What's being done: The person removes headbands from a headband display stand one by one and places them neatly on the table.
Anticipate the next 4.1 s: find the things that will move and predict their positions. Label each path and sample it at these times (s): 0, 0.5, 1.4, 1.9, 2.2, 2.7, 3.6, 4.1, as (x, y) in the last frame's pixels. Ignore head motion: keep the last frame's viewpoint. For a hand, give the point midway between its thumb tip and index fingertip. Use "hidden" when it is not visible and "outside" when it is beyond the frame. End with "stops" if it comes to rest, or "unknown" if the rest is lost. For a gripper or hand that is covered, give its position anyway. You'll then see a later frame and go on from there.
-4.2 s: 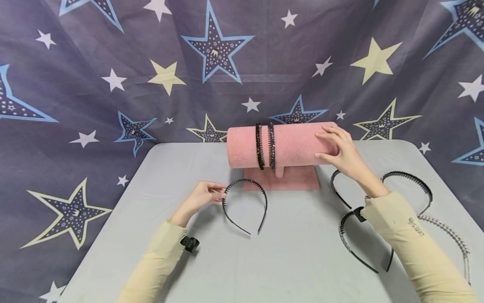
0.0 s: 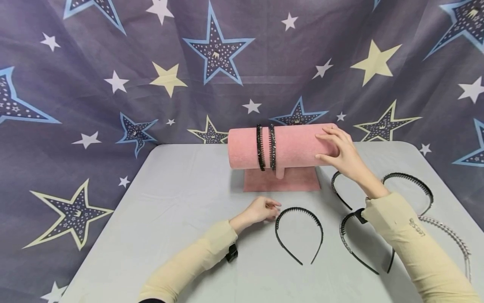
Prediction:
left hand: (274, 209) (272, 195) (259, 165) (255, 158) (255, 156) stops

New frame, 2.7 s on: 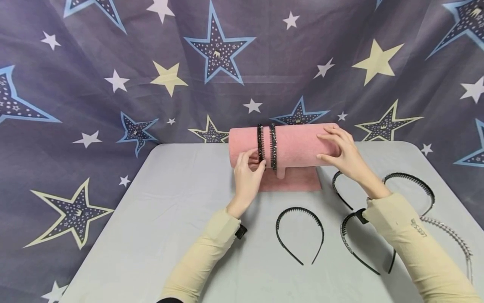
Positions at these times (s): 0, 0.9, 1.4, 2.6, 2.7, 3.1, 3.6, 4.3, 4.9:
black toothed headband: (260, 146) (260, 146) (258, 146) (246, 146) (244, 146) (236, 146) (228, 146) (215, 147) (201, 149)
left hand: (256, 155) (257, 154) (254, 153) (241, 154) (240, 155) (231, 155) (223, 156) (211, 157) (197, 162)

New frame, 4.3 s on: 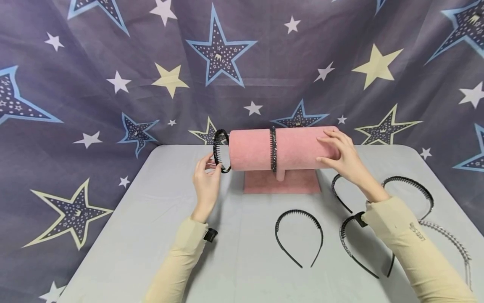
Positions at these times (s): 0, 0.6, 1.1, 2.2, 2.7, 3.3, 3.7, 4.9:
black toothed headband: (216, 149) (202, 151) (203, 151) (216, 167) (229, 179) (243, 189) (248, 193) (251, 202)
left hand: (212, 159) (198, 164) (192, 167) (193, 180) (206, 188) (220, 196) (226, 201) (231, 206)

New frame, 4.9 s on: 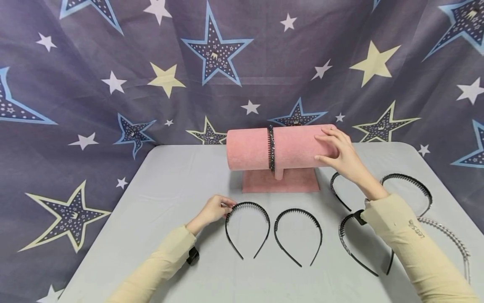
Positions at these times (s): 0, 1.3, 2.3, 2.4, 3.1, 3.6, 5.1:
left hand: (229, 207) (231, 200) (246, 180) (248, 178) (261, 168) (267, 164) (268, 160)

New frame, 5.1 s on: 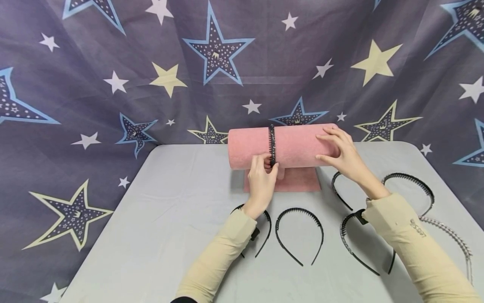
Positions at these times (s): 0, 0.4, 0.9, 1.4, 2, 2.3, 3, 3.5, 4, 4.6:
black rhinestone toothed headband: (272, 146) (271, 146) (267, 145) (261, 146) (251, 146) (246, 146) (239, 146) (232, 147) (230, 147) (215, 146)
left hand: (270, 159) (267, 160) (262, 159) (256, 159) (247, 159) (243, 159) (235, 160) (228, 160) (226, 160) (211, 160)

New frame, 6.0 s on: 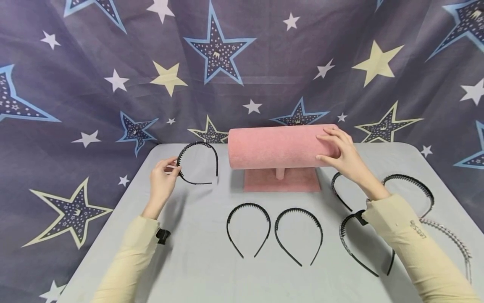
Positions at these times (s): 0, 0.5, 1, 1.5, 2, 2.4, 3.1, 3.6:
black rhinestone toothed headband: (190, 145) (193, 153) (195, 166) (197, 178) (198, 188) (199, 192) (201, 199) (201, 200)
left hand: (174, 161) (171, 165) (174, 173) (180, 182) (182, 190) (183, 194) (186, 200) (186, 201)

